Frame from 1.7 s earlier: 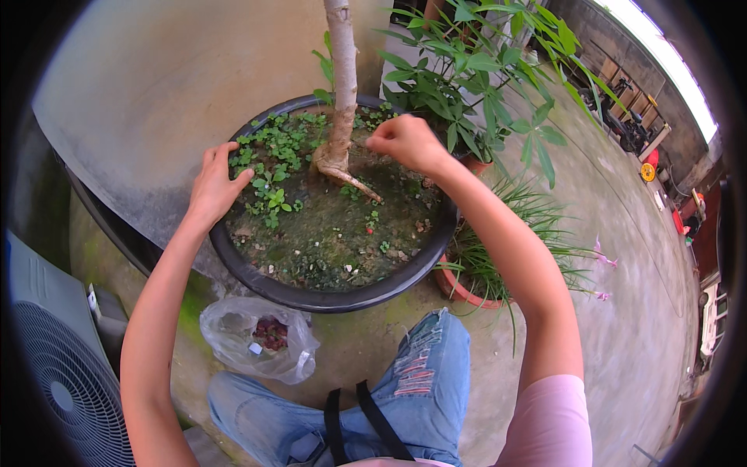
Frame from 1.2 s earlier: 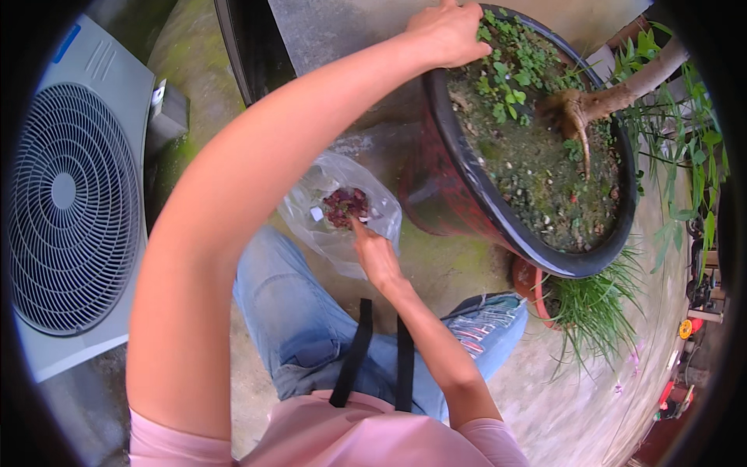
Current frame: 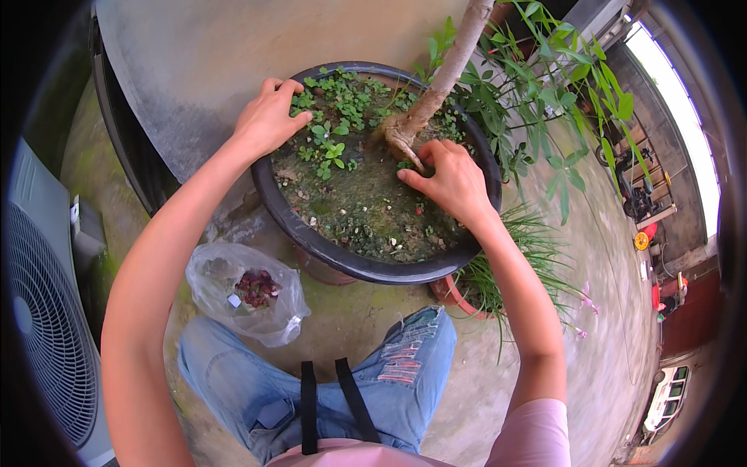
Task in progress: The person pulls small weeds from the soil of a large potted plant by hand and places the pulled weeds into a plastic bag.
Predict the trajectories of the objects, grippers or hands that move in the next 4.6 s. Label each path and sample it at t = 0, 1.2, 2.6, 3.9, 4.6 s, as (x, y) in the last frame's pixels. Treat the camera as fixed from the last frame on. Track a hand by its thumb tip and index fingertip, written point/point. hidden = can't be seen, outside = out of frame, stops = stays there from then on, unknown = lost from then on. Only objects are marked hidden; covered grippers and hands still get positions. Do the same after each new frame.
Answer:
small green weed sprig: (405, 167) (442, 175) hidden hidden hidden
right hand: (405, 176)/(428, 160) (453, 175)/(451, 168) (442, 228)/(439, 217) (444, 197)/(433, 186) (432, 161)/(431, 156)

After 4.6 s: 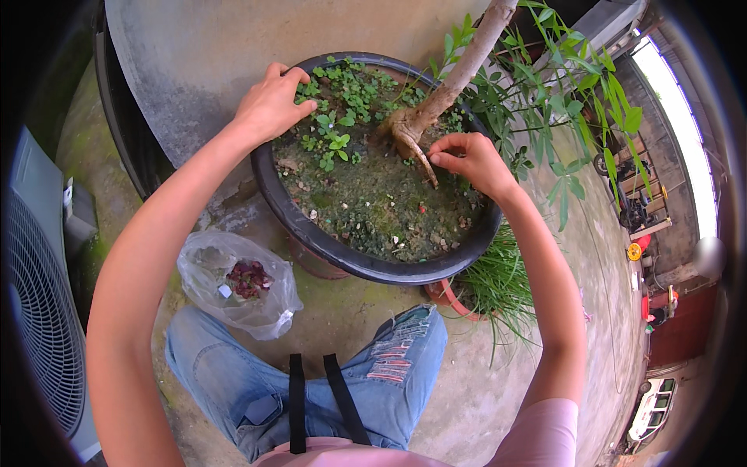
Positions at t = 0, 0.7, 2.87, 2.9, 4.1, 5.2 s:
bright green broad-leaved weed: (338, 145) (338, 145) (338, 145) (338, 145) (338, 141) (480, 193)
right hand: (437, 159)/(436, 154) (424, 176)/(422, 169) (363, 270)/(344, 247) (376, 254)/(361, 233) (341, 147)/(349, 136) (477, 210)/(483, 196)

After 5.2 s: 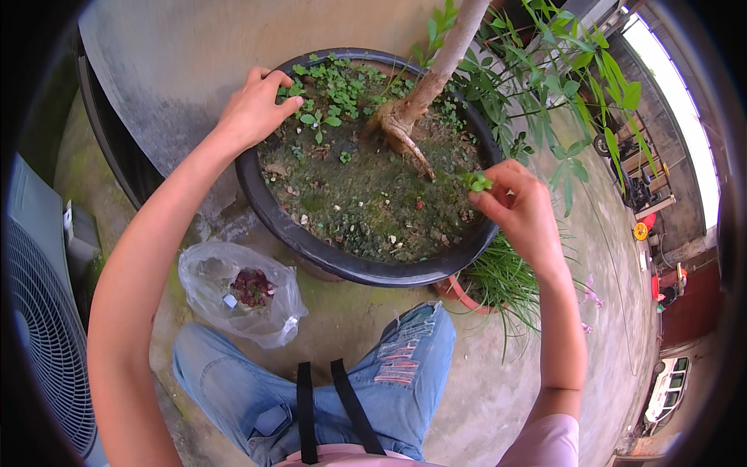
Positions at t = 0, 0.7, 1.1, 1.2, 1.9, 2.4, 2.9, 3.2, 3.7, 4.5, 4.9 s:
small clover-like weed: (449, 114) (449, 114) (449, 114) (449, 114) (449, 114) (449, 114) (443, 106) (443, 113) (443, 136) hidden hidden
right hand: (475, 200)/(479, 185) (248, 304)/(241, 290) (265, 332)/(255, 312) (299, 327)/(285, 307) (475, 196)/(479, 193) (484, 133)/(482, 128) (450, 118)/(442, 108) (450, 105)/(452, 106) (461, 141)/(462, 132) (427, 165)/(413, 153) (432, 171)/(417, 156)

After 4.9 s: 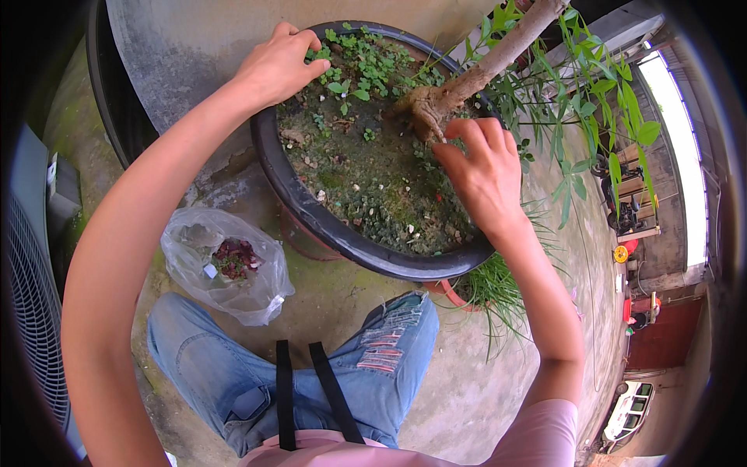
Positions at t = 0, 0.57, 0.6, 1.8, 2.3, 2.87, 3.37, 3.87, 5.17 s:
right hand: (455, 166)/(444, 148) (453, 165)/(439, 144) (446, 163)/(433, 143) (369, 96)/(368, 89) (456, 144)/(455, 134) (464, 183)/(450, 160) (449, 176)/(440, 156) (436, 172)/(428, 159) (435, 159)/(431, 155)

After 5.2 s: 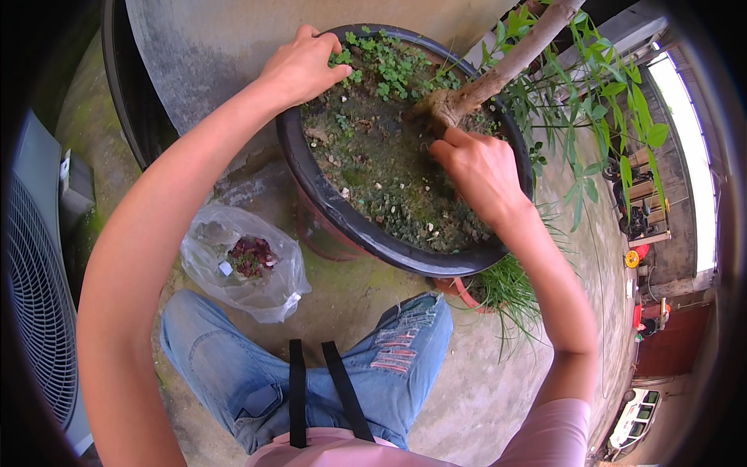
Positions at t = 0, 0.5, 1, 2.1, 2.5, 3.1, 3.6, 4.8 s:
left hand: (344, 69)/(331, 47) (342, 69)/(328, 49) (349, 70)/(336, 49) (349, 73)/(338, 51) (343, 71)/(331, 52) (350, 72)/(338, 52) (357, 72)/(340, 52) (321, 47)/(312, 51)
right hand: (453, 160)/(449, 157) (486, 159)/(485, 146) (460, 159)/(453, 156) (241, 274)/(240, 263) (410, 222)/(395, 191) (452, 158)/(448, 155) (261, 280)/(263, 276) (344, 87)/(346, 78)

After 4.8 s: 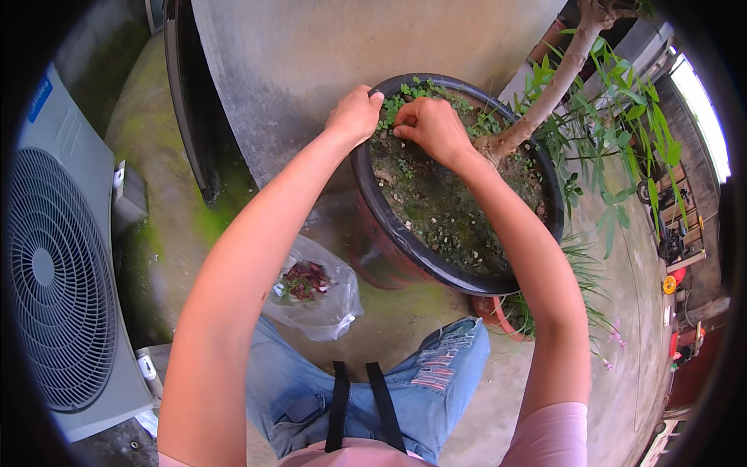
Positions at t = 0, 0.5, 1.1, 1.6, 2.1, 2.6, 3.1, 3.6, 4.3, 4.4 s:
small dark green weed tuft: (405, 168) (405, 168) (405, 168) (425, 137) (428, 136) (431, 135) (434, 134) hidden hidden hidden
right hand: (400, 132)/(400, 123) (399, 123)/(398, 121) (419, 173)/(411, 158) (429, 150)/(430, 147) (422, 162)/(420, 153) (429, 163)/(427, 153) (436, 139)/(436, 132) (420, 167)/(416, 159) (390, 128)/(390, 120) (387, 129)/(389, 120)

